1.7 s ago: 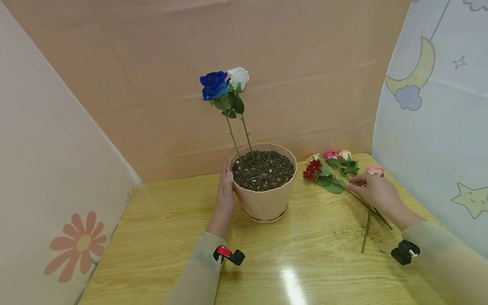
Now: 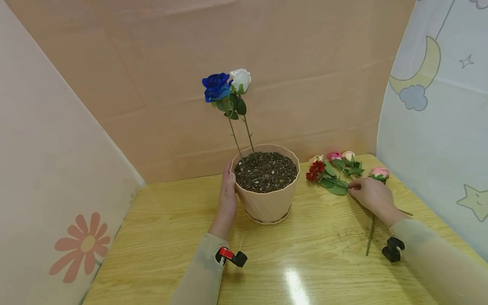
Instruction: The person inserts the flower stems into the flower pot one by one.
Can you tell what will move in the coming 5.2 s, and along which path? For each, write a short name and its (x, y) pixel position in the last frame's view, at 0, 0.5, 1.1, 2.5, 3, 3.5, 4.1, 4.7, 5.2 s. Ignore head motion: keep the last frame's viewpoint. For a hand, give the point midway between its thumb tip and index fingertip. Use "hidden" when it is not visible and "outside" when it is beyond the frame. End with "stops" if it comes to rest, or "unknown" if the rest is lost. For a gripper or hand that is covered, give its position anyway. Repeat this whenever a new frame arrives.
peach artificial rose: (320, 161) (331, 159) (338, 133) (310, 71) (277, 93) (271, 97) (266, 108) (264, 112) (263, 115)
right hand: (356, 190) (358, 183) (354, 158) (301, 115) (277, 129) (272, 131) (269, 140) (269, 147) (269, 149)

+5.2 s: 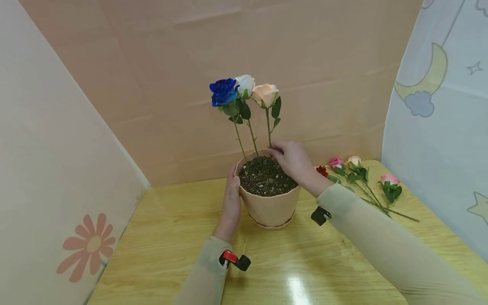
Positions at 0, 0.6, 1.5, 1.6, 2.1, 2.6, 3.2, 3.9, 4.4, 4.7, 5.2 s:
right hand: (273, 152) (271, 152) (277, 148) (282, 147) (325, 144) (373, 158) (383, 181) (365, 195) stops

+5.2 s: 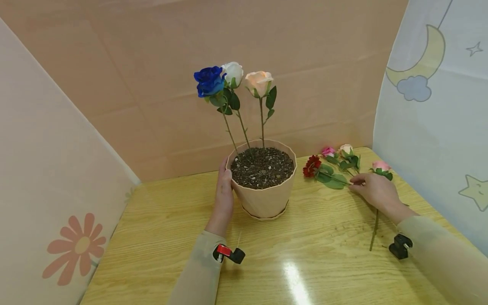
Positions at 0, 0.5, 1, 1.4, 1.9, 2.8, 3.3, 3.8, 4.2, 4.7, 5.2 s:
red artificial sunflower: (331, 177) (331, 177) (331, 175) (330, 166) (330, 151) (333, 132) (337, 117) (327, 93) (315, 80) (301, 71) (286, 85)
right hand: (356, 186) (356, 186) (355, 186) (352, 177) (348, 163) (342, 153) (340, 142) (327, 124) (312, 114) (299, 105) (285, 115)

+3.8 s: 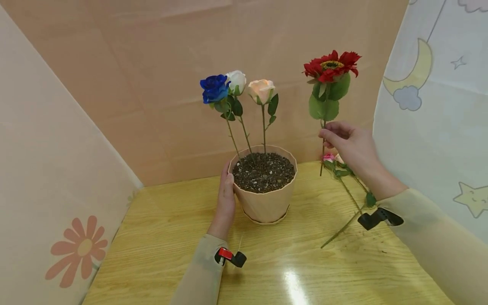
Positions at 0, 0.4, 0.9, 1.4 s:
red artificial sunflower: (326, 100) (315, 89) (302, 80) (287, 94)
right hand: (326, 130) (312, 120) (300, 111) (286, 120)

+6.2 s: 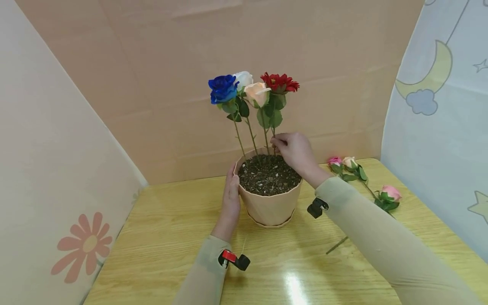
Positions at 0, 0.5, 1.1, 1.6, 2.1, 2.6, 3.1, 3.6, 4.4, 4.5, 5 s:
right hand: (275, 140) (275, 142) (277, 139) (288, 138) (321, 144) (353, 164) (365, 183) (361, 187) (358, 188) (359, 189) (361, 192)

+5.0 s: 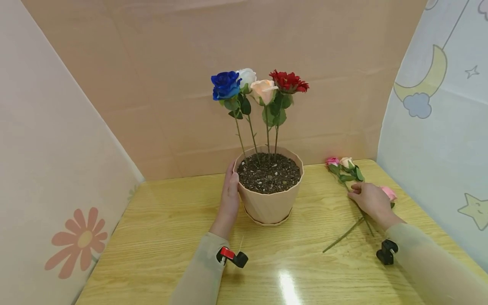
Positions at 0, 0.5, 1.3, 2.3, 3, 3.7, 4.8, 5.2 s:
hot pink artificial rose: (340, 177) (340, 177) (342, 168) (330, 132) (339, 101) (316, 90) (288, 115) (286, 116)
right hand: (358, 193) (358, 196) (356, 191) (336, 158) (332, 135) (311, 120) (289, 139) (286, 141)

